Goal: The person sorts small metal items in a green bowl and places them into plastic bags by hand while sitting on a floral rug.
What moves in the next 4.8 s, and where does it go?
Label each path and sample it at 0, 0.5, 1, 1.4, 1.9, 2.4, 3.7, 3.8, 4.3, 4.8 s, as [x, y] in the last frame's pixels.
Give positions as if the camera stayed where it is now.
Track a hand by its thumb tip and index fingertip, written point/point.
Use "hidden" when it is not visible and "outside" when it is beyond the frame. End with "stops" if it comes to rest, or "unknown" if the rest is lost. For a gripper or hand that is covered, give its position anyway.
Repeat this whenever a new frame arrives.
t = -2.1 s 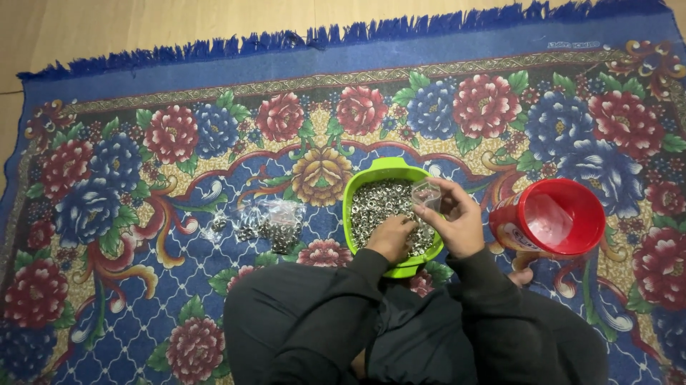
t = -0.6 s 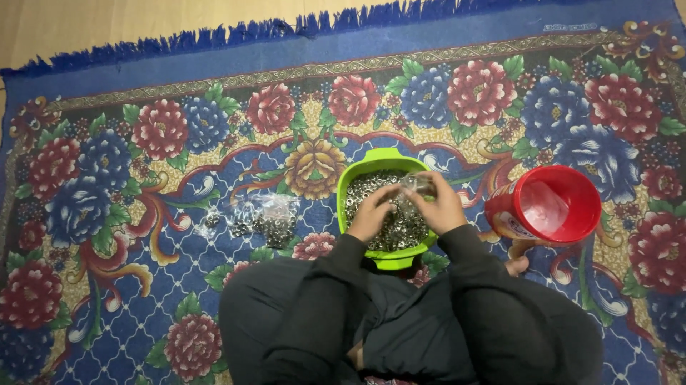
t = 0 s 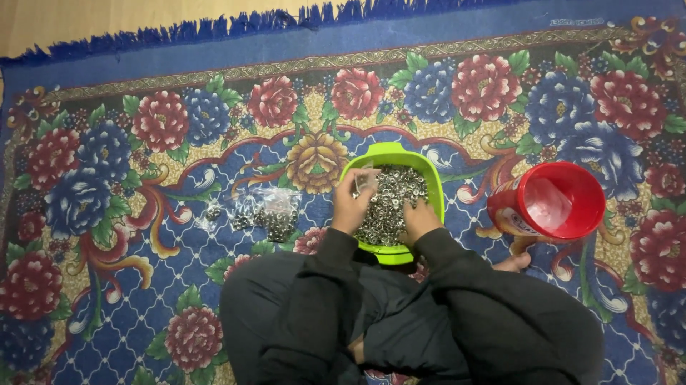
small clear plastic bag: [364, 183] [360, 176] [363, 177] [378, 186] [392, 191] [379, 187] [382, 180] stops
left hand: [377, 184]/[373, 176] [367, 180]/[369, 170] [370, 180]/[374, 175] [388, 182]/[384, 171] [403, 196]/[394, 186] [386, 182]/[386, 179] [391, 186]/[378, 161] stops
right hand: [408, 235]/[406, 206] [392, 198]/[390, 196] [405, 190]/[401, 183] [402, 198]/[403, 190] [408, 182]/[413, 173] [403, 229]/[404, 205] [399, 210]/[391, 199] [403, 221]/[388, 201] [392, 219]/[389, 209] [395, 213]/[393, 211]

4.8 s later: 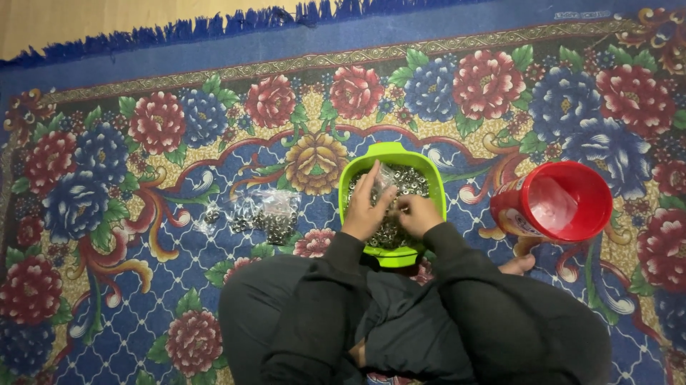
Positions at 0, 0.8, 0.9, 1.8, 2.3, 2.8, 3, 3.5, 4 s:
small clear plastic bag: [384, 180] [396, 191] [396, 192] [397, 195] [377, 180] stops
left hand: [394, 187]/[378, 161] [406, 202]/[395, 170] [407, 201]/[396, 169] [412, 207]/[399, 168] [388, 184]/[374, 160] [388, 182]/[378, 162] stops
right hand: [396, 214]/[393, 211] [403, 182]/[403, 174] [404, 180]/[403, 173] [407, 187]/[407, 178] [397, 241]/[399, 204] [403, 199]/[393, 191] [402, 199]/[393, 186] [402, 192]/[395, 181] [408, 201]/[396, 179]

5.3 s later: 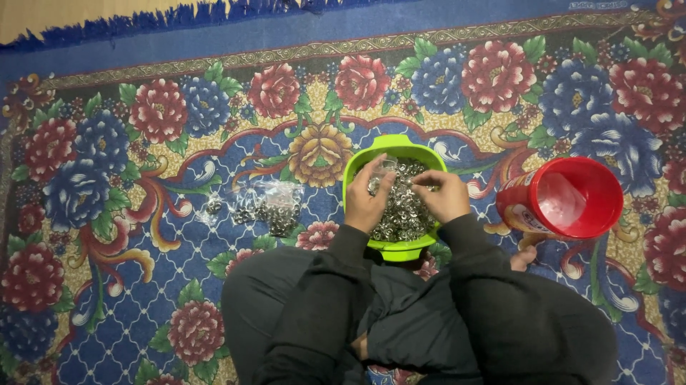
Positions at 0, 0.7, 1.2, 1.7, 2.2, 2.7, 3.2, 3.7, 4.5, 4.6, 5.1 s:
small clear plastic bag: [383, 174] [385, 174] [392, 178] [426, 166] [428, 167] [440, 168] [438, 167] [434, 167] [431, 164] stops
left hand: [392, 174]/[386, 156] [394, 172]/[386, 159] [406, 183]/[396, 167] [414, 230]/[401, 197] [404, 206]/[403, 197] [385, 183]/[399, 169] [395, 190]/[400, 167] [393, 191]/[400, 166] [386, 203]/[385, 173] [397, 221]/[386, 183] [388, 213]/[385, 195]
right hand: [412, 187]/[412, 180] [413, 191]/[411, 180] [404, 201]/[401, 157] [413, 171]/[421, 158] [417, 175]/[422, 161] [427, 174]/[429, 162] [424, 173]/[428, 161] [423, 180]/[427, 167] [423, 175]/[420, 158] stops

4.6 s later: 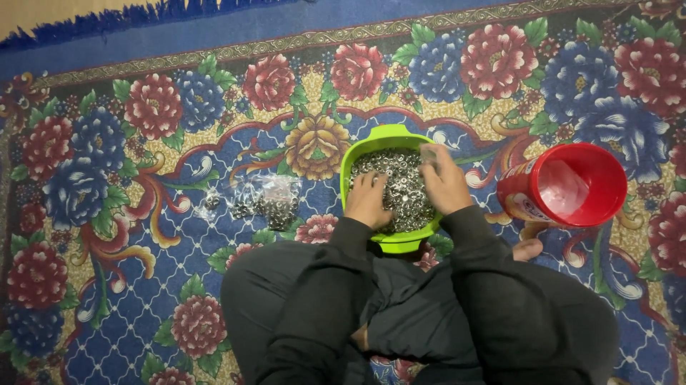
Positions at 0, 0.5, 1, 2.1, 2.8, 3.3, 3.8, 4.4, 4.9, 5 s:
small clear plastic bag: [428, 155] [427, 157] [437, 152] [433, 156] [403, 173] [412, 159] [414, 165] [406, 170] stops
left hand: [397, 213]/[385, 175] [388, 206]/[385, 188] [389, 194]/[406, 169] [392, 179]/[399, 170] [401, 204]/[401, 202] [403, 197]/[404, 194] [399, 191]/[399, 188] [395, 167]/[391, 159] [397, 171]/[401, 165] [395, 171]/[399, 164]
right hand: [419, 166]/[417, 147] [423, 169]/[415, 151] [438, 162]/[427, 143] [433, 164]/[422, 148] [413, 172]/[392, 159] [400, 178]/[414, 142] [398, 182]/[415, 144] [396, 185]/[403, 155] [397, 188]/[401, 161] [398, 188]/[401, 161]

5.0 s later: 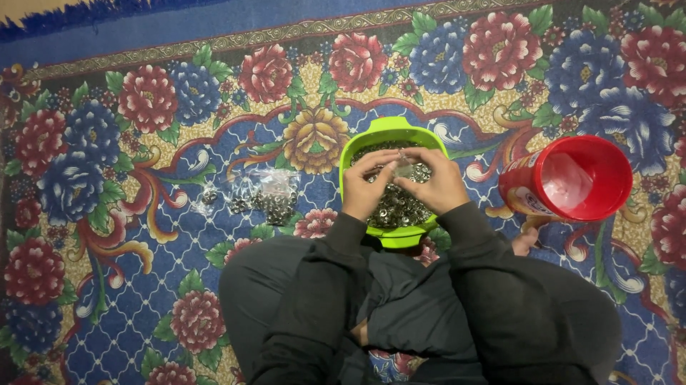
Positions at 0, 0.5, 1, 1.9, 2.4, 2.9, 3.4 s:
small clear plastic bag: [404, 168] [401, 169] [399, 170] [407, 154] [429, 142] stops
left hand: [394, 164]/[399, 157] [391, 161]/[394, 155] [394, 163]/[392, 158] [393, 199]/[391, 194] [392, 165]/[405, 167] [381, 162]/[397, 154] [402, 184]/[406, 175]
right hand: [397, 181]/[401, 153] [390, 182]/[397, 147] [393, 186]/[394, 150] [398, 168]/[411, 143] [417, 153]/[435, 134] stops

